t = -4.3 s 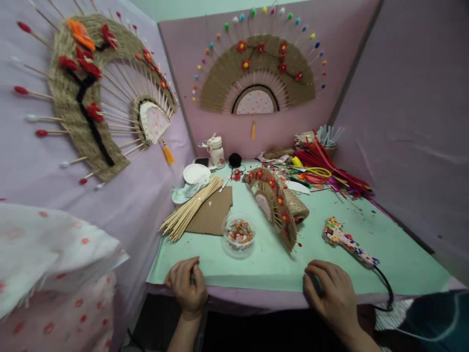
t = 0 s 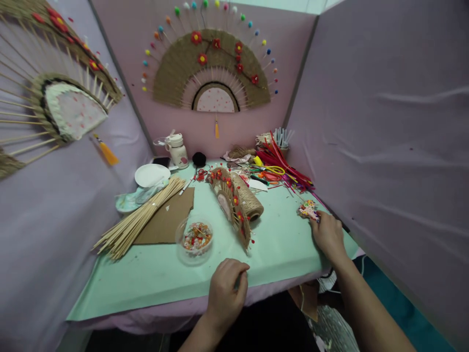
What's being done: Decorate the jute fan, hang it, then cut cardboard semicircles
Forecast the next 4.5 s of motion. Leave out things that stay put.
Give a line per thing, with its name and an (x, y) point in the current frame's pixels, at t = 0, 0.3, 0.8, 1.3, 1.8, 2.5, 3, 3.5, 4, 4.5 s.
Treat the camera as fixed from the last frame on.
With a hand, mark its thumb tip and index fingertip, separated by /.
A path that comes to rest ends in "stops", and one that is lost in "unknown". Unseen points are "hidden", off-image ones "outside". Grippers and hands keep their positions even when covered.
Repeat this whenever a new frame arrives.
small jute fan with red flowers: (232, 203) (232, 203) (232, 203) (231, 204) (230, 203) (236, 191) (247, 142) (214, 126) (171, 125) (191, 130)
left hand: (243, 272)/(250, 271) (242, 275)/(251, 274) (198, 195)/(201, 190) (218, 184)/(215, 189) (207, 193)/(207, 201) (226, 170)/(229, 174) (214, 128)/(220, 137) (210, 142)/(209, 138) (187, 144)/(180, 138) (198, 150)/(194, 141)
right hand: (312, 218)/(316, 211) (297, 203)/(299, 196) (256, 184)/(252, 187) (264, 212)/(262, 211) (240, 240)/(244, 226) (247, 225)/(248, 217) (263, 187)/(266, 174) (261, 165)/(255, 160) (261, 175)/(252, 178) (255, 172)/(260, 163)

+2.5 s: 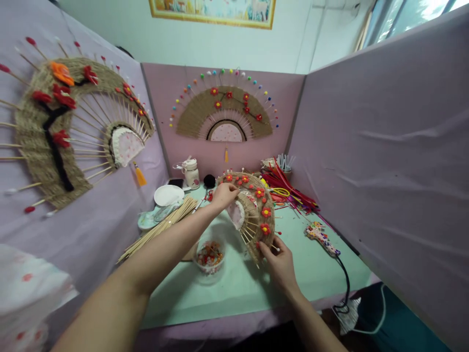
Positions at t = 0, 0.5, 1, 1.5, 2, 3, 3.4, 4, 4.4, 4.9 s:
small jute fan with red flowers: (248, 210) (258, 169) (230, 156) (196, 155) (210, 158) (237, 163) (235, 158) (239, 156) (245, 163) (245, 164)
left hand: (238, 191)/(240, 195) (232, 158)/(236, 165) (227, 168)/(225, 165) (206, 169)/(201, 164) (214, 173)/(211, 166) (230, 176)/(228, 173) (228, 171)/(226, 168) (229, 170)/(228, 164) (238, 176)/(235, 168) (239, 180)/(237, 178)
right hand: (259, 242)/(260, 235) (273, 206)/(275, 195) (269, 187)/(264, 183) (270, 196)/(262, 199) (264, 193)/(268, 185) (246, 173)/(245, 177) (247, 175)/(247, 175) (246, 175)/(245, 175) (251, 172)/(250, 175) (248, 174)/(249, 178)

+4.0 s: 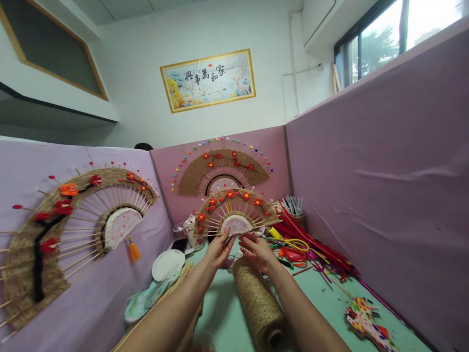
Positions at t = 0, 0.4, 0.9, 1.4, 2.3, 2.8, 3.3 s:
small jute fan with red flowers: (234, 214) (243, 219) (241, 222) (239, 218) (235, 222) stops
large jute fan with black branch and orange flower: (84, 223) (84, 223) (84, 223) (84, 223) (90, 218) (94, 213) (101, 198)
left hand: (227, 230)/(225, 223) (237, 236)/(233, 227) (237, 243)/(235, 240) (202, 253)/(195, 246) (124, 223)/(131, 222) (124, 223)/(130, 222) (130, 207)/(135, 208)

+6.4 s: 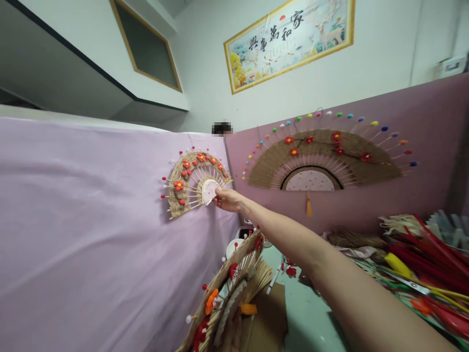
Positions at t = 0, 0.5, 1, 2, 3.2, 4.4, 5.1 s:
large jute fan with black branch and orange flower: (227, 291) (225, 293) (223, 296) (270, 212) (337, 229) (272, 247) (255, 246)
right hand: (211, 189)/(212, 190) (216, 199)/(217, 203) (255, 205)/(259, 204) (339, 245)/(340, 240) (368, 272)/(374, 265) (318, 293)/(325, 279) (206, 186)/(205, 195)

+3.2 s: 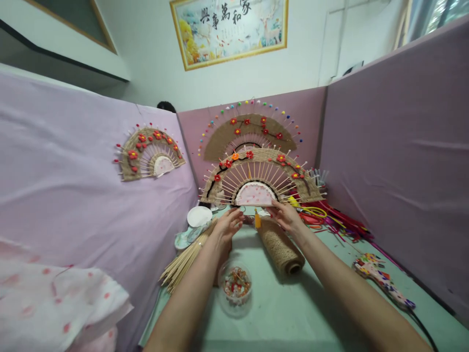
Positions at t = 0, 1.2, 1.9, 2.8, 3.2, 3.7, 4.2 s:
large jute fan with black branch and orange flower: (256, 180) (217, 197) (209, 204) (211, 205) (212, 205) (215, 204) (226, 200)
left hand: (240, 209)/(237, 209) (213, 219)/(211, 218) (213, 225)/(211, 224) unknown
right hand: (269, 200)/(272, 196) (242, 215)/(247, 207) (161, 159)/(160, 167) (215, 190)/(218, 184) (254, 192)/(256, 184) (252, 206)/(252, 204) (240, 224)/(241, 224)

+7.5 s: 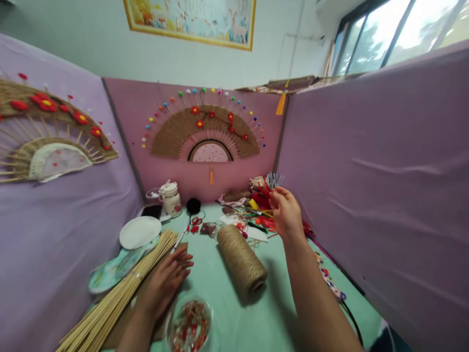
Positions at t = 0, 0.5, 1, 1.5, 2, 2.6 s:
left hand: (177, 260)/(184, 249) (179, 262)/(186, 249) (175, 264)/(183, 251) (170, 261)/(177, 251) (153, 245)/(154, 237) outside/(172, 298)
right hand: (272, 192)/(276, 188) (252, 259)/(254, 245) (246, 273)/(252, 246) (251, 264)/(254, 246) (251, 264)/(254, 244) (272, 258)/(272, 251)

